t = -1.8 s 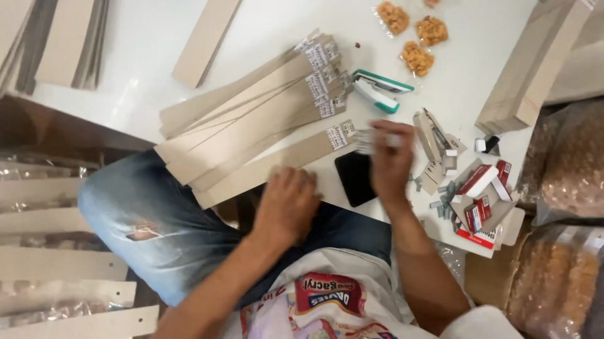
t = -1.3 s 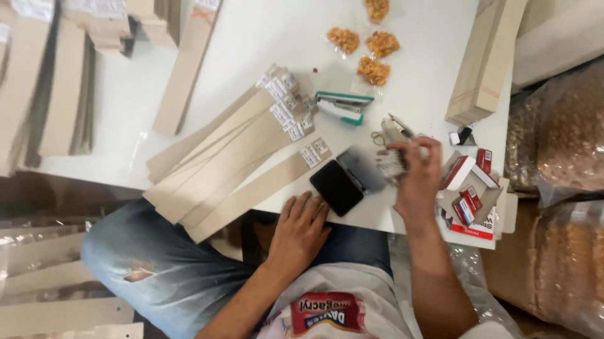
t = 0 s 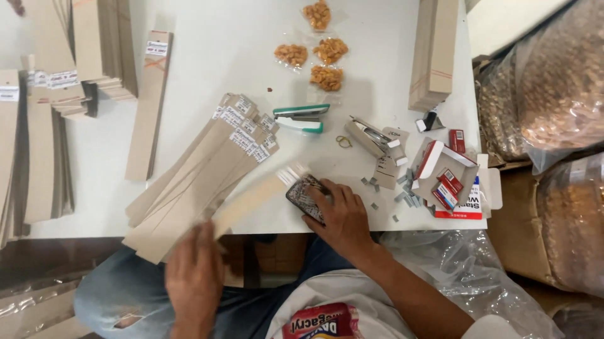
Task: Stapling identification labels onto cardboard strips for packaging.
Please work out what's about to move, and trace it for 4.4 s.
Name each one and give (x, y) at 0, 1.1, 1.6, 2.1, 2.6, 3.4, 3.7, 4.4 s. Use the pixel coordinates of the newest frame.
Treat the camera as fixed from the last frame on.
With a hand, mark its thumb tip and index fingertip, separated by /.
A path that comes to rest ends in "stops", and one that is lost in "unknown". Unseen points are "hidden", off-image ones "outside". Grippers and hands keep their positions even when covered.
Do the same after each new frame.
green and white stapler: (301, 118) (298, 120) (287, 155) (285, 182) (304, 175) (315, 185) (305, 180) (303, 183)
patterned ink pad tin: (309, 199) (347, 189) stops
bunch of labeled cardboard strips: (210, 190) (212, 187) (214, 191) (213, 191) (229, 203) (211, 188) (224, 194) (225, 195)
pile of labeled cardboard strips: (187, 165) (189, 169) (184, 173) (182, 181) (182, 181) (179, 184) (183, 186) (184, 190)
left hand: (208, 242)/(209, 223) (223, 219)/(182, 183) (214, 249)/(182, 204) (207, 239)/(205, 225) (242, 256)/(231, 230) (219, 232)/(178, 217) (231, 245)/(199, 236) (233, 232)/(201, 224)
right hand: (306, 214)/(310, 189) (302, 137)/(302, 112) (282, 153)/(279, 140) (282, 179)/(279, 162) (310, 171)/(302, 162) (323, 178)/(315, 161) (308, 174)/(306, 161) (306, 175)/(304, 161)

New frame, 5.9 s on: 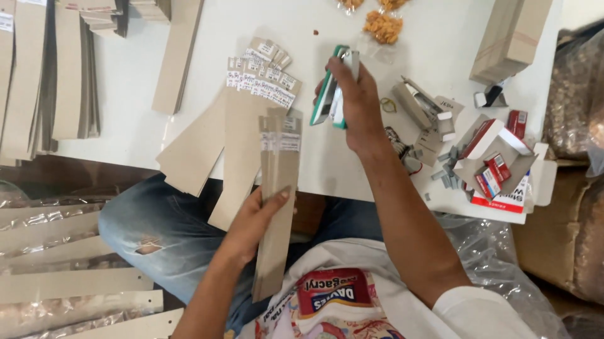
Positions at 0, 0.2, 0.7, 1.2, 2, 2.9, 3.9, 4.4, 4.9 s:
green and white stapler: (335, 88) (323, 89) (301, 96) (304, 100) (301, 104) (296, 104) (309, 90) (295, 99) (298, 99)
bunch of labeled cardboard strips: (277, 200) (273, 203) (264, 196) (278, 188) stops
left hand: (286, 192)/(291, 192) (278, 198)/(284, 190) (280, 200)/(269, 184) (296, 189)/(281, 175) (290, 193)/(278, 178) (282, 193)/(279, 179) (281, 191)/(275, 175) stops
right hand: (331, 63)/(329, 72) (322, 62)/(313, 67) (307, 67)/(300, 60) (311, 69)/(309, 65) (306, 72)/(282, 76) (298, 72)/(279, 74) (318, 54)/(306, 61) (299, 62)/(276, 67) (302, 62)/(280, 78)

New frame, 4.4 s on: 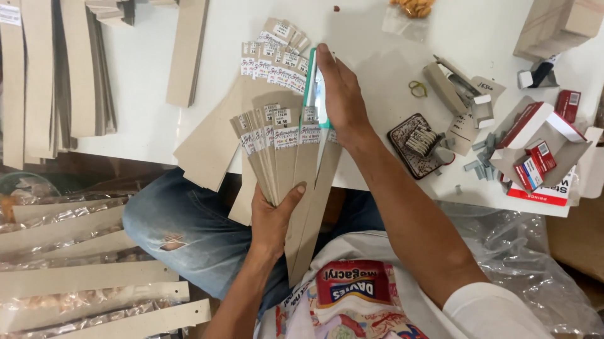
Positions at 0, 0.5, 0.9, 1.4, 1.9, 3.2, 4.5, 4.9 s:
green and white stapler: (317, 89) (321, 89) (316, 87) (314, 91) (317, 89) (305, 89) stops
left hand: (302, 186)/(286, 166) (308, 188)/(290, 167) (295, 187)/(282, 170) (301, 188)/(282, 168) (290, 189)/(291, 173) (295, 190)/(285, 178) (299, 189)/(277, 168) (292, 188)/(275, 172)
right hand: (323, 47)/(296, 52) (326, 48)/(300, 65) (322, 49)/(297, 57) (321, 51)/(291, 58) (322, 50)/(294, 49) (306, 49)/(283, 59) stops

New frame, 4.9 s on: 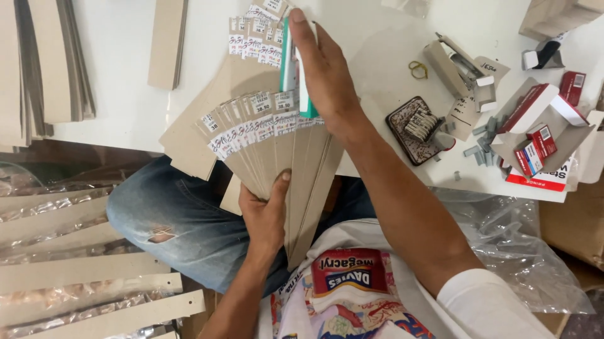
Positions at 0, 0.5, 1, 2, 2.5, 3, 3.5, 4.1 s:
green and white stapler: (295, 68) (300, 69) (293, 67) (294, 67) (293, 62) (291, 67) (283, 65) (282, 66)
left hand: (286, 176)/(268, 159) (281, 178)/(277, 168) (286, 175)/(273, 160) (288, 173)/(283, 157) (284, 173)/(275, 154) (288, 175)/(276, 157) (287, 174)/(272, 157) (277, 173)/(280, 165)
right hand: (297, 19)/(270, 29) (300, 18)/(273, 18) (294, 18)/(269, 35) (292, 21)/(275, 49) (292, 13)/(273, 25) (290, 14)/(308, 54) (279, 15)/(262, 40) (276, 19)/(256, 24)

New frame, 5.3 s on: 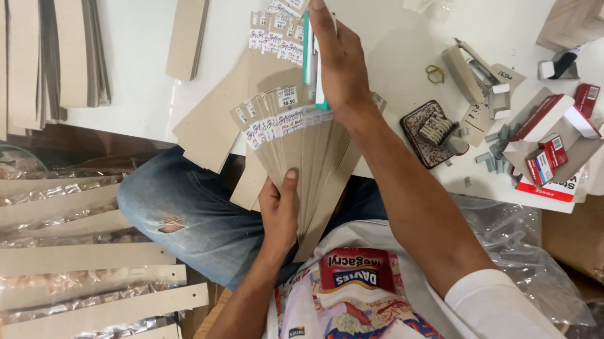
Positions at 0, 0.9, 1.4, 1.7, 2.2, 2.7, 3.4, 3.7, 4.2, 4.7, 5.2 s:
green and white stapler: (314, 60) (300, 62) (307, 60) (296, 62) (297, 62) (287, 69) (293, 65) (282, 67) (289, 64) (297, 62) (287, 68)
left hand: (291, 173)/(297, 162) (294, 170)/(289, 161) (289, 172)/(297, 170) (300, 170)/(288, 156) (291, 170)/(291, 161) (288, 172)/(280, 161) (284, 178)/(288, 154) (290, 172)/(292, 159) (296, 171)/(287, 159) (290, 177)/(295, 159) (296, 174)/(298, 163)
right hand: (317, 9)/(333, 51) (301, 10)/(290, 44) (307, 6)/(281, 15) (293, 7)/(308, 53) (295, 8)/(273, 21) (282, 18)/(281, 56) (287, 17)/(285, 57) (272, 10)/(292, 54) (282, 9)/(296, 50) (289, 6)/(307, 52) (274, 12)/(302, 59)

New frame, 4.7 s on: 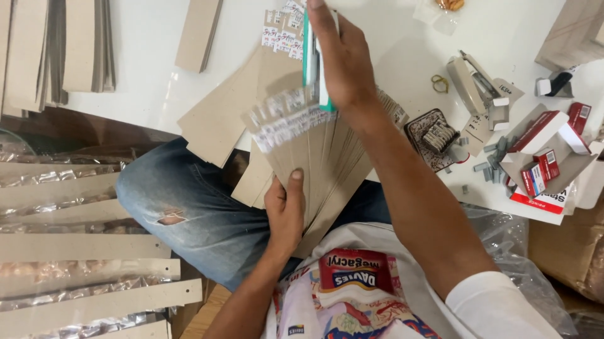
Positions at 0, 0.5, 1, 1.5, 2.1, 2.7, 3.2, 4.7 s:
green and white stapler: (316, 59) (308, 64) (305, 63) (313, 57) (305, 63) (308, 63) (313, 61) (299, 69)
left hand: (296, 174)/(301, 158) (302, 172)/(304, 162) (306, 170)/(298, 157) (301, 170)/(303, 180) (303, 171)/(298, 161) (305, 170)/(302, 161) (299, 175)/(292, 199) (310, 171)/(303, 160)
right hand: (315, 3)/(327, 51) (303, 8)/(322, 57) (303, 2)/(317, 52) (314, 5)/(307, 41) (304, 6)/(313, 51) (308, 6)/(311, 51) (306, 4)/(326, 49) (292, 13)/(317, 57)

